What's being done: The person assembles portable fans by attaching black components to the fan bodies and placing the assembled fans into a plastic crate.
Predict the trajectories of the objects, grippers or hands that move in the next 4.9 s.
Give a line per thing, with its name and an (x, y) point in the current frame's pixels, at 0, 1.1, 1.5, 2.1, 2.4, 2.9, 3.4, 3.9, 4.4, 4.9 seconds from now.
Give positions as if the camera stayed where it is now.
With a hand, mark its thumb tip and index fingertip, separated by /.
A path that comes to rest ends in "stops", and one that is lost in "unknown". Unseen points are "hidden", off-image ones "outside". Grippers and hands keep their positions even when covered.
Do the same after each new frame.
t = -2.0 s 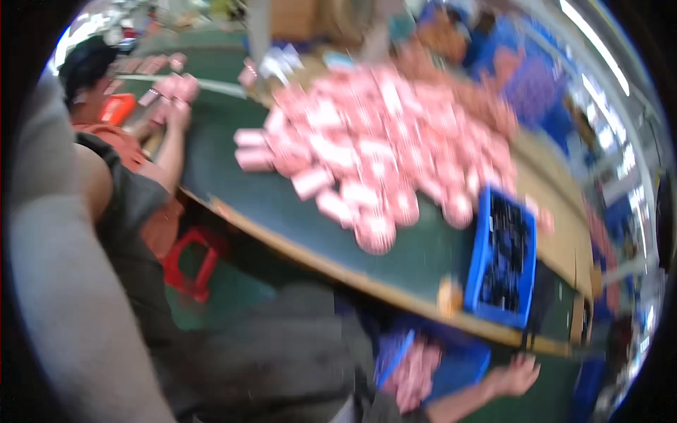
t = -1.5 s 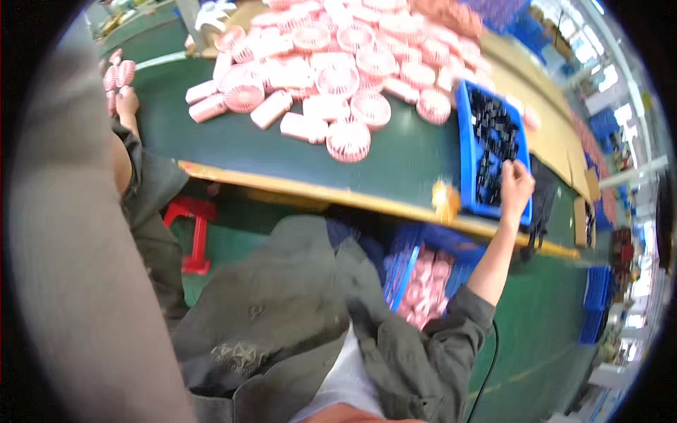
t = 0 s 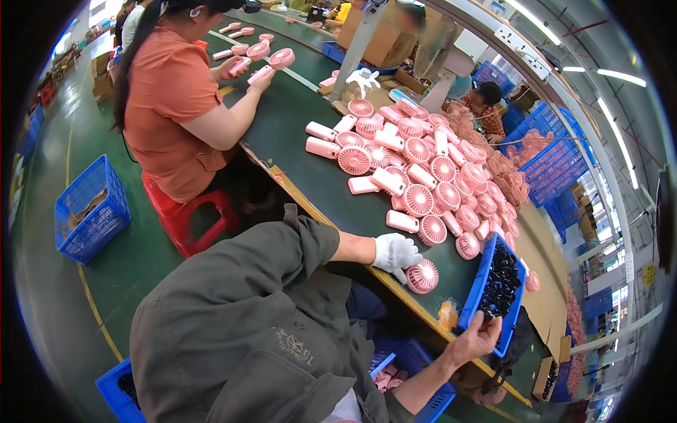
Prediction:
pink handheld fan: (416, 272) (429, 247) (436, 266) (422, 273) (418, 263) (430, 309) (438, 329) (440, 343) (387, 398) hidden
pink handheld fan: (422, 226) (422, 226) (422, 226) (422, 226) (422, 226) (422, 226) (422, 226) (422, 226) (428, 230) (425, 248)
black plastic clip: (484, 317) (434, 291) (420, 297) (407, 281) (414, 274) (424, 306) (430, 322) hidden hidden hidden
left hand: (403, 282)/(409, 259) (431, 254)/(416, 261) (431, 288)/(422, 277) (416, 287)/(402, 283) (423, 262)/(411, 281) (434, 289)/(419, 315) (420, 321)/(422, 315) (411, 329)/(424, 309) (411, 247)/(418, 226) (410, 260)/(415, 241)
right hand: (481, 314)/(493, 312) (432, 294)/(436, 290) (419, 298)/(422, 292) (432, 304)/(419, 310) (426, 292)/(417, 287) (435, 307)/(425, 294) (428, 322)/(440, 298) (436, 327)/(436, 318) (396, 395)/(393, 395) (473, 291)/(481, 291)

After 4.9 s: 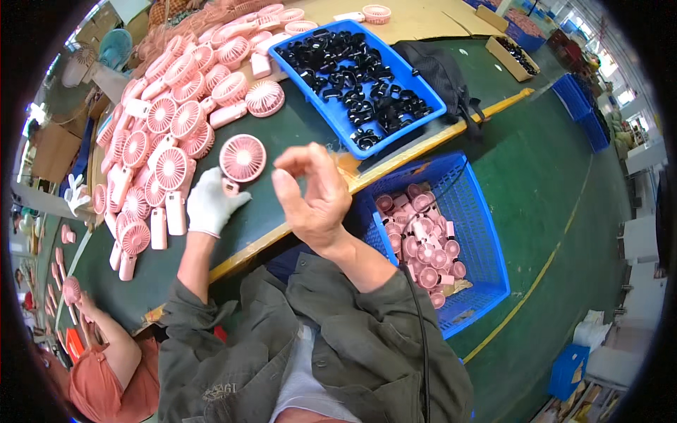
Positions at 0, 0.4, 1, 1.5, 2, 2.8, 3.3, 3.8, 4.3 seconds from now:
pink handheld fan: (237, 171) (279, 198) (278, 198) (273, 200) (273, 209) (283, 201) (281, 196) (256, 203) (240, 204)
black plastic clip: hidden hidden hidden hidden hidden hidden (351, 167) (320, 195) (292, 222)
left hand: (246, 195)/(226, 181) (285, 212)/(264, 209) (283, 212)/(263, 209) (277, 222)/(257, 219) (280, 224)/(260, 222) (285, 216)/(263, 214) (283, 212)/(264, 212) (284, 240)/(280, 225) (277, 237)/(265, 222)
right hand: (280, 172)/(286, 159) (326, 49)/(346, 52) (532, 12)/(537, 9) (513, 114)/(524, 119) (486, 231)/(478, 237) (340, 89)/(340, 81) (350, 171)/(350, 165) (296, 242)/(289, 240) (291, 228)/(286, 223)

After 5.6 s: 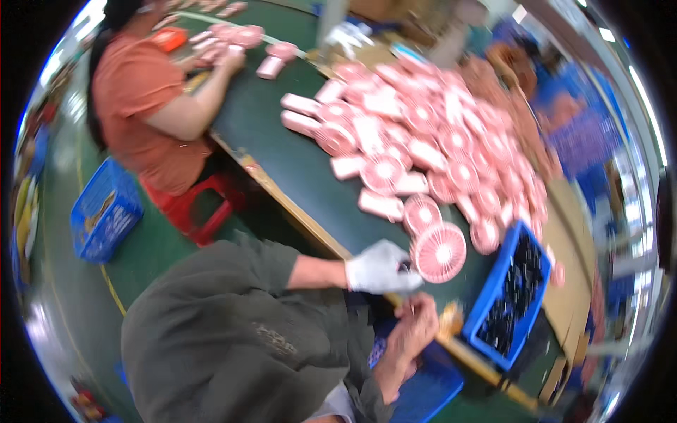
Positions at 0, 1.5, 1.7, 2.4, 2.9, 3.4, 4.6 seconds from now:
pink handheld fan: (427, 260) (447, 334) (443, 351) (422, 370) hidden hidden hidden
pink handheld fan: (406, 211) (406, 211) (406, 211) (406, 211) (407, 207) (426, 251) (423, 230)
black plastic clip: (405, 265) (434, 330) (429, 344) (418, 369) hidden hidden hidden
left hand: (419, 275)/(405, 275) (422, 329)/(424, 312) (409, 341)/(431, 321) (362, 417)/outside (385, 222)/(396, 194) (416, 261)/(413, 242) (420, 254)/(419, 252)
right hand: (433, 300)/(416, 298) (440, 341)/(450, 295) (433, 346)/(440, 320) (418, 358)/(422, 362) (444, 366)/(440, 365) (510, 283)/(516, 283) (426, 289)/(429, 284)

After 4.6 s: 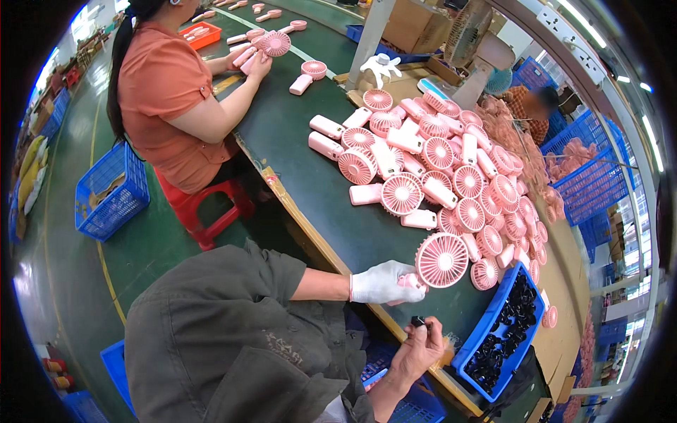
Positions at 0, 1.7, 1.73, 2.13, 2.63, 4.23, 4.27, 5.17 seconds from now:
pink handheld fan: (428, 270) (417, 321) (420, 324) (429, 321) (429, 319) hidden hidden hidden
pink handheld fan: (388, 195) (388, 195) (388, 195) (388, 195) (388, 195) (424, 211) (425, 212) (421, 294)
black plastic clip: (419, 321) (395, 326) (399, 328) (420, 324) (422, 323) hidden hidden hidden
left hand: (423, 291)/(421, 289) (361, 210)/(400, 183) (373, 221)/(416, 191) (352, 266)/(460, 206) (394, 334)/(380, 334) (410, 245)/(404, 231) (414, 247)/(410, 232) (407, 295)/(406, 274)
right hand: (422, 324)/(426, 320) (408, 327)/(418, 306) (410, 328)/(419, 308) (438, 330)/(425, 309) (437, 324)/(427, 309) (496, 339)/(500, 336) (497, 333)/(502, 330) (468, 354)/(481, 344)

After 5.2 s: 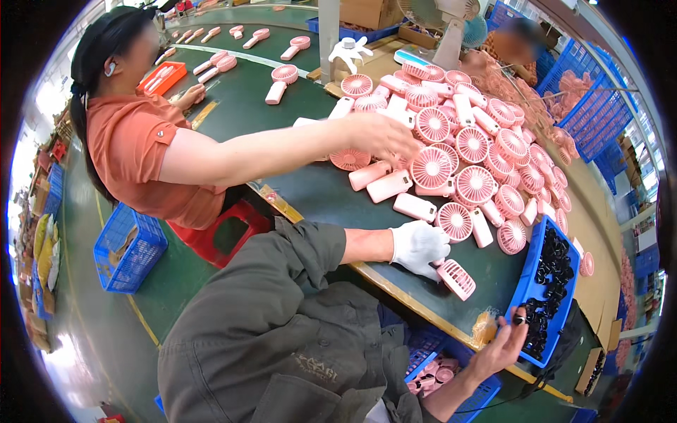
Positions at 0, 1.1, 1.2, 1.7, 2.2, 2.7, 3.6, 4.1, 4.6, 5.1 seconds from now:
pink handheld fan: (450, 274) (467, 260) (461, 258) (469, 297) (487, 326) (442, 390) hidden hidden hidden hidden
pink handheld fan: (439, 216) (439, 216) (439, 216) (439, 216) (439, 216) (440, 216) (451, 291) (458, 295) (438, 246) (456, 292)
black plastic clip: (518, 318) (435, 277) (430, 272) (448, 300) (452, 326) hidden hidden hidden hidden hidden
black plastic clip: hidden hidden hidden hidden hidden hidden hidden hidden (457, 314) (437, 310)
left hand: (436, 277)/(431, 256) (447, 287)/(437, 280) (444, 283)/(436, 276) (446, 275)/(443, 313) (457, 315)/(441, 320) (425, 236)/(433, 209) (440, 300)/(436, 277) (450, 305)/(440, 284) (434, 254)/(425, 259) (432, 330)/(448, 304)
right hand: (509, 326)/(521, 313) (454, 291)/(441, 291) (461, 294)/(444, 293) (468, 302)/(441, 293) (432, 319)/(457, 300) (439, 384)/(433, 382) (540, 279)/(543, 279) (554, 319)/(564, 312) (452, 312)/(463, 305) (444, 321)/(452, 313)

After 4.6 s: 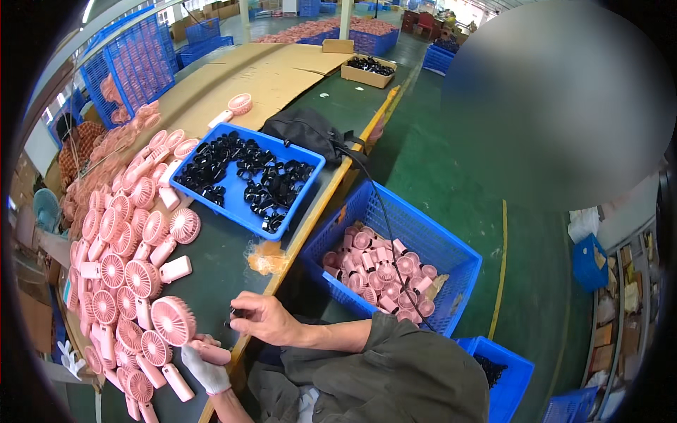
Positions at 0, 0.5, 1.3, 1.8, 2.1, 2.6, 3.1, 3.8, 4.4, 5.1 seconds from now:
pink handheld fan: (186, 331) (217, 318) (229, 314) (247, 306) (263, 298) (363, 273) hidden hidden hidden hidden
pink handheld fan: (165, 363) (165, 363) (165, 363) (165, 363) (165, 363) (166, 366) (199, 335) (214, 325) (170, 338) (189, 323)
black plastic clip: (237, 315) (232, 343) (236, 326) (249, 321) hidden hidden hidden hidden hidden hidden
black plastic clip: hidden hidden hidden hidden hidden hidden hidden (227, 209) (204, 322) (200, 345)
left hand: (190, 339)/(200, 341) (253, 342)/(229, 324) (215, 324)/(251, 332) (229, 325)/(264, 336) (266, 330)/(239, 319) (179, 382)/(170, 387) (209, 352)/(192, 349) (225, 338)/(208, 344) (182, 343)/(183, 332) (200, 332)/(204, 334)
right hand: (234, 323)/(228, 309) (235, 341)/(229, 331) (230, 312)/(228, 326) (255, 329)/(229, 314) (258, 310)/(232, 298) (363, 261)/(361, 268) (243, 185)/(250, 185) (226, 218)/(224, 206) (208, 329)/(200, 314) (205, 311)/(206, 329)

